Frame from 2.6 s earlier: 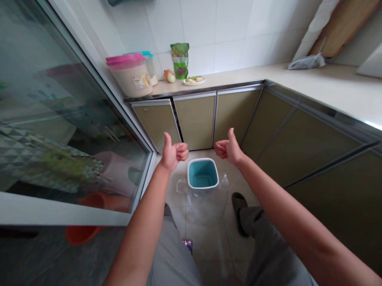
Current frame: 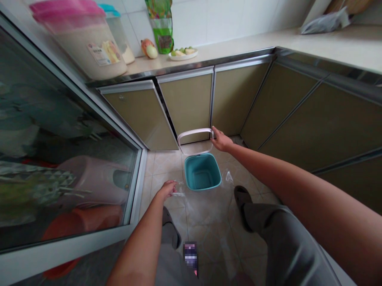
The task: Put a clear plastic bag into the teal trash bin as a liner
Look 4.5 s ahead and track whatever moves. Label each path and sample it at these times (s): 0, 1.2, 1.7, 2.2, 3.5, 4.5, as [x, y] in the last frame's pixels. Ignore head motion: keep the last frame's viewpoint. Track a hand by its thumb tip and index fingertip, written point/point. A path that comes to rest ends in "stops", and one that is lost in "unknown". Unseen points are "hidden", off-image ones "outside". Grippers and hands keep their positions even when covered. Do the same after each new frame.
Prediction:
clear plastic bag: [207, 205] [210, 211] [220, 238] [238, 283] [238, 201] [213, 187]
left hand: [178, 183]/[176, 184] [170, 185]/[168, 187] unknown
right hand: [211, 139]/[213, 127] [247, 190]/[250, 192] unknown

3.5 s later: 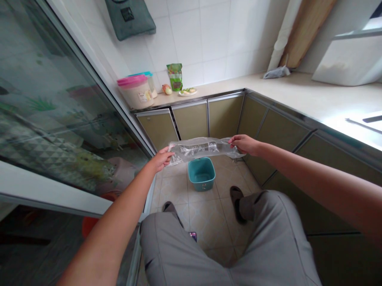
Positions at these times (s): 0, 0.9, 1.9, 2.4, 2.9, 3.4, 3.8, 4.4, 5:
clear plastic bag: [202, 149] [202, 163] [198, 159] [199, 166] [200, 163] [202, 169] stops
left hand: [177, 153]/[176, 146] [186, 164]/[182, 155] [186, 160]/[181, 153] [188, 165]/[184, 162] [187, 162]/[185, 154] [191, 174]/[193, 173] [189, 181]/[191, 182] [186, 178]/[186, 178] [186, 168]/[187, 169]

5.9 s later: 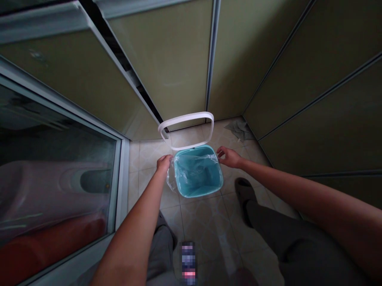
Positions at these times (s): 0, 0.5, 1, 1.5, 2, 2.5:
white hinged rim of the teal trash bin: [187, 131] [187, 131] [187, 131] [190, 140] [198, 172] [200, 176]
left hand: [172, 156]/[172, 157] [174, 152]/[175, 154] [175, 152]/[175, 153] [165, 147]/[166, 148] [177, 180]/[173, 175] unknown
right hand: [218, 160]/[216, 153] [219, 148]/[220, 149] [218, 151]/[218, 151] [220, 136]/[216, 133] [224, 175]/[225, 170] [224, 186]/[224, 180]

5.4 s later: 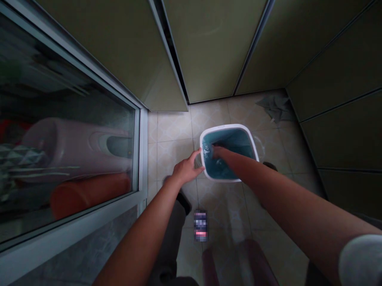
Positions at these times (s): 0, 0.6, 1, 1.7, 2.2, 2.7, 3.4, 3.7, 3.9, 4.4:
white hinged rim of the teal trash bin: [229, 153] [229, 153] [229, 153] [229, 153] [229, 153] [229, 153] [226, 154] [226, 153] [227, 153] [221, 121]
left hand: [203, 168]/[199, 151] [205, 168]/[199, 150] [205, 169]/[198, 150] [220, 205]/[212, 213] [231, 221]/[217, 173] unknown

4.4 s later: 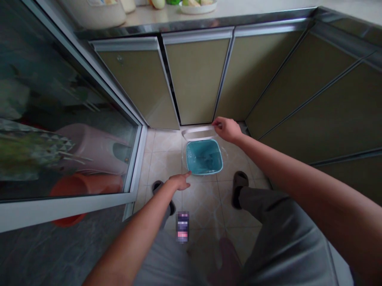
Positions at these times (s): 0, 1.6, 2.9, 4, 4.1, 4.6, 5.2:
clear plastic bag: [204, 156] [204, 157] [222, 216] [212, 207] [212, 206] [205, 190] [206, 186]
white hinged rim of the teal trash bin: [199, 133] [201, 125] stops
left hand: [190, 186]/[190, 173] [186, 157]/[183, 156] [149, 199]/[155, 190] [186, 181]/[184, 181] [185, 179]/[184, 178] [177, 174]/[177, 169] [180, 170]/[180, 163]
right hand: [217, 128]/[213, 126] [224, 153]/[225, 154] [288, 218]/[292, 229] [238, 185]/[238, 188] [238, 181]/[238, 185] [238, 168]/[238, 172] [227, 136]/[232, 129]

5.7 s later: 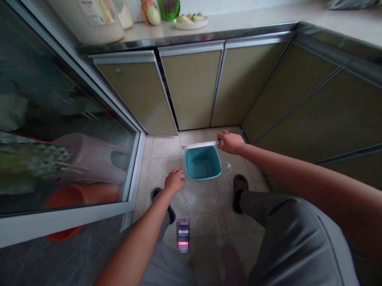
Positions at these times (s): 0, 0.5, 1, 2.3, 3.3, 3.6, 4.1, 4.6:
white hinged rim of the teal trash bin: [201, 145] [202, 161] [201, 160] [204, 166] [200, 161] [200, 161] [194, 138] [195, 128]
left hand: [182, 178]/[184, 173] [183, 178]/[184, 174] [186, 179]/[185, 173] [151, 101]/[170, 129] [181, 182]/[177, 176] [180, 188]/[176, 178] [177, 190]/[178, 181] [177, 189]/[179, 182]
right hand: [218, 145]/[219, 141] [220, 177]/[218, 169] [218, 175]/[217, 171] [242, 90]/[232, 118] [214, 179]/[209, 174] [215, 176]/[210, 174] [211, 135]/[209, 131] [210, 124]/[208, 118]

